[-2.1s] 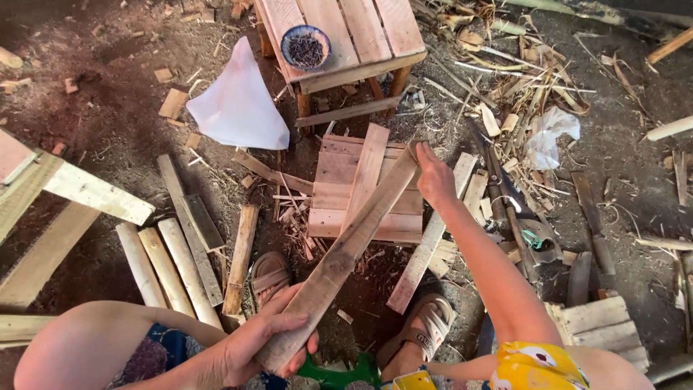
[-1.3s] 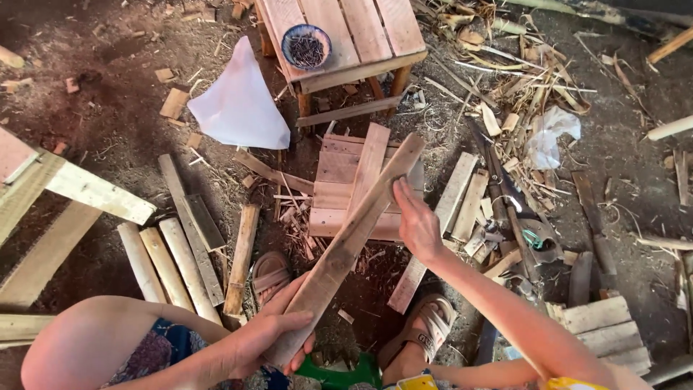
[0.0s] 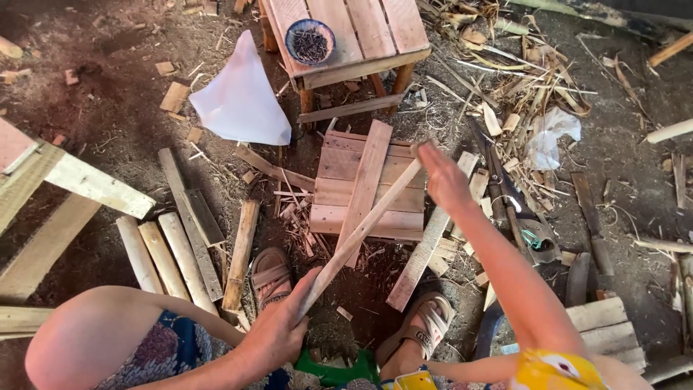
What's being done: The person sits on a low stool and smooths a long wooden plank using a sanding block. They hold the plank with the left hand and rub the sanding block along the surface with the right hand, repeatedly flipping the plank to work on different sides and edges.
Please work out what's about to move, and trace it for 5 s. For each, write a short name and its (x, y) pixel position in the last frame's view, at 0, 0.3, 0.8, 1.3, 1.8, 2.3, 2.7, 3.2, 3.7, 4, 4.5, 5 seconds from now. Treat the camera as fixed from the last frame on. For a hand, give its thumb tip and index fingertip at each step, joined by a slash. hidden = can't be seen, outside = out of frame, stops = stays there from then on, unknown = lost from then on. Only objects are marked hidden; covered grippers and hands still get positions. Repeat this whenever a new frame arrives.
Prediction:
long weathered wooden plank: (364, 227) (361, 232) (370, 227) (373, 225) (366, 243) (368, 240) (365, 243) (362, 242) (367, 241) stops
small reddish-brown sanding pad: (421, 147) (419, 154) (398, 173) (396, 175) (404, 179) (414, 172) (422, 148) (424, 145) (426, 144) stops
left hand: (304, 320)/(316, 266) (304, 322)/(316, 266) (305, 324)/(316, 267) (320, 313)/(326, 263) (332, 304)/(337, 282) (334, 313)/(337, 286) (335, 312)/(336, 285) (331, 313)/(333, 284) (334, 313)/(335, 284) (336, 314)/(335, 285) (339, 312)/(339, 284) (339, 312)/(342, 285)
right hand: (445, 173)/(419, 145) (445, 183)/(412, 150) (428, 197)/(389, 175) (419, 196)/(396, 176) (429, 196)/(399, 169) (431, 197)/(410, 167) (437, 179)/(422, 146) (439, 167)/(424, 141) (433, 167)/(428, 138) (438, 157)/(432, 129) (430, 172)/(434, 136) (437, 165)/(435, 138)

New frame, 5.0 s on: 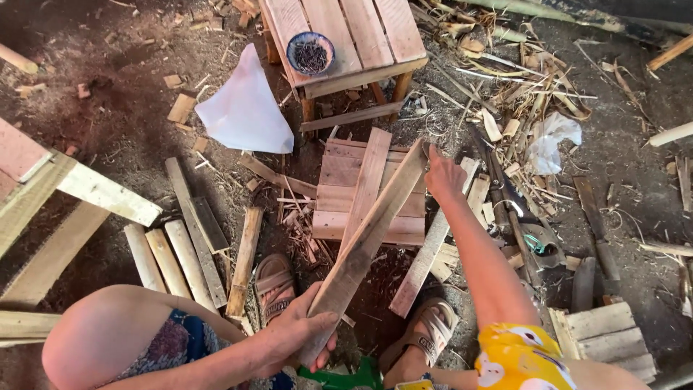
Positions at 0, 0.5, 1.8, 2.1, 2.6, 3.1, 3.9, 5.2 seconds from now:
small reddish-brown sanding pad: (429, 151) (425, 157) (415, 174) (393, 201) (369, 224) (384, 199) (415, 160) (427, 158)
right hand: (436, 170)/(433, 143) (435, 184)/(428, 154) (432, 197)/(414, 169) (435, 231)/(392, 191) (414, 243)/(365, 212) (428, 229)/(372, 193) (433, 181)/(417, 151) (434, 183)/(430, 150)

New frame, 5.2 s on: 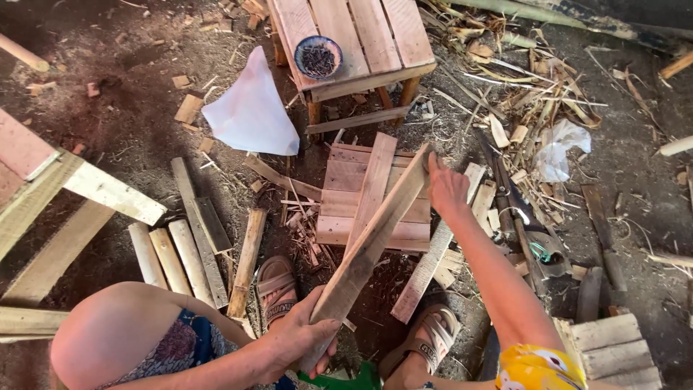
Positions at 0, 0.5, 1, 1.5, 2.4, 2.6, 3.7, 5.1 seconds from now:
long weathered wooden plank: (369, 248) (368, 244) (369, 246) (370, 246) (364, 252) (365, 251) (377, 239) (378, 233)
small reddish-brown sanding pad: (430, 160) (434, 154) (421, 167) (417, 178) (427, 163) (402, 194) (395, 210) (405, 188)
left hand: (340, 320)/(339, 289) (338, 321)/(340, 291) (340, 318)/(341, 288) (343, 317)/(345, 295) (340, 318)/(343, 292) (341, 320)/(345, 295) (335, 308)/(330, 281) (332, 302)/(328, 284)
right hand: (437, 186)/(433, 153) (434, 180)/(440, 147) (440, 192)/(425, 161) (432, 205)/(417, 168) (435, 181)/(428, 155) (428, 219)/(400, 183) (431, 235)/(394, 202) (445, 218)/(402, 180)

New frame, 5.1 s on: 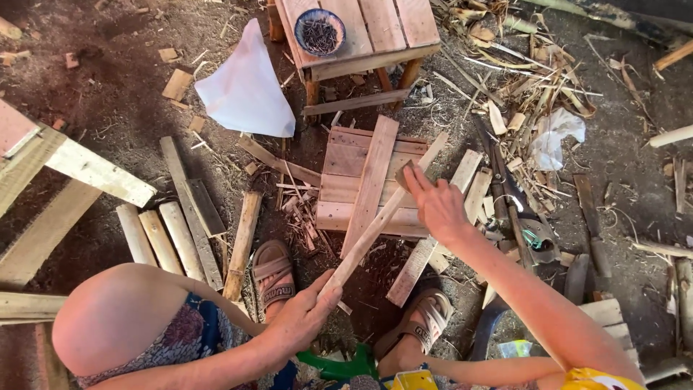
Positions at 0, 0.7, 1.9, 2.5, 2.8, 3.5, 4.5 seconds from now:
long weathered wooden plank: (381, 219) (382, 219) (376, 236) (375, 234) (376, 235) (375, 238) (374, 243)
small reddish-brown sanding pad: (407, 174) (418, 151) (425, 157) (435, 137) (431, 156) (432, 134) (440, 188)
left hand: (336, 288)/(329, 269) (336, 288)/(329, 269) (334, 277)/(350, 291) (334, 279)/(346, 270) (336, 281)/(345, 269) (333, 280)/(349, 273) (330, 282)/(347, 294)
right hand: (446, 206)/(405, 167) (450, 174)/(419, 144) (451, 187)/(425, 150) (439, 159)/(441, 131) (430, 179)/(434, 152) (429, 151)/(437, 127) (437, 195)/(436, 187)

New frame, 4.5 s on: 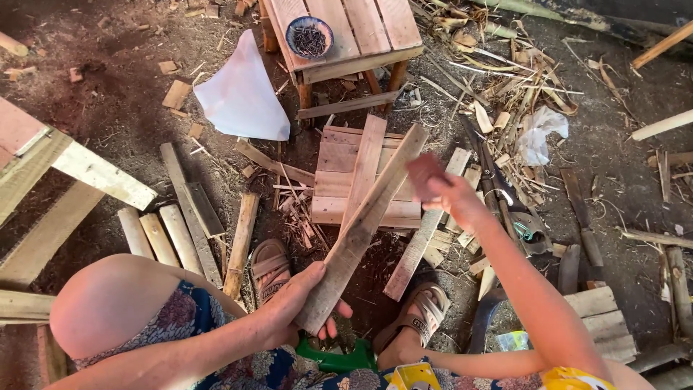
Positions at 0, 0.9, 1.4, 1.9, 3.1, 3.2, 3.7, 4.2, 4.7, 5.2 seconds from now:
small reddish-brown sanding pad: (427, 175) (462, 166) (451, 175) (447, 169) (396, 203) (380, 213) (383, 216) (426, 160) (431, 154) (435, 151)
left hand: (323, 262)/(341, 275) (323, 265)/(333, 264) (346, 300)/(331, 286) (328, 309)/(308, 286) (319, 259)/(334, 281) (319, 258)/(334, 281) (326, 270)/(333, 272) (340, 297)/(332, 282) (340, 298)/(333, 284) (342, 298)/(336, 288)
right hand: (423, 181)/(424, 176) (461, 178)/(458, 182) (449, 183)/(451, 175) (446, 181)/(449, 174) (419, 218)/(396, 194) (410, 229)/(376, 208) (406, 243)/(381, 211) (436, 183)/(427, 150) (439, 172)/(434, 144) (442, 166)/(437, 142)

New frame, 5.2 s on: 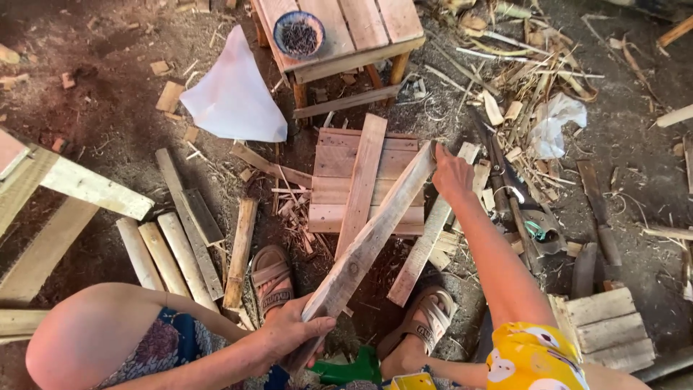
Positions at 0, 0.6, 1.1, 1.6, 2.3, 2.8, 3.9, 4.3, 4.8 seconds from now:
small reddish-brown sanding pad: (437, 151) (435, 156) (435, 154) (431, 147) (425, 152) (427, 143) (429, 142) (420, 184) (419, 189)
right hand: (445, 167)/(440, 141) (446, 178)/(436, 150) (439, 170)/(439, 149) (425, 156)/(437, 140) (439, 175)/(429, 150) (436, 158)/(432, 137) (427, 155)/(436, 135) (435, 213)/(423, 172) (422, 201)/(419, 177)

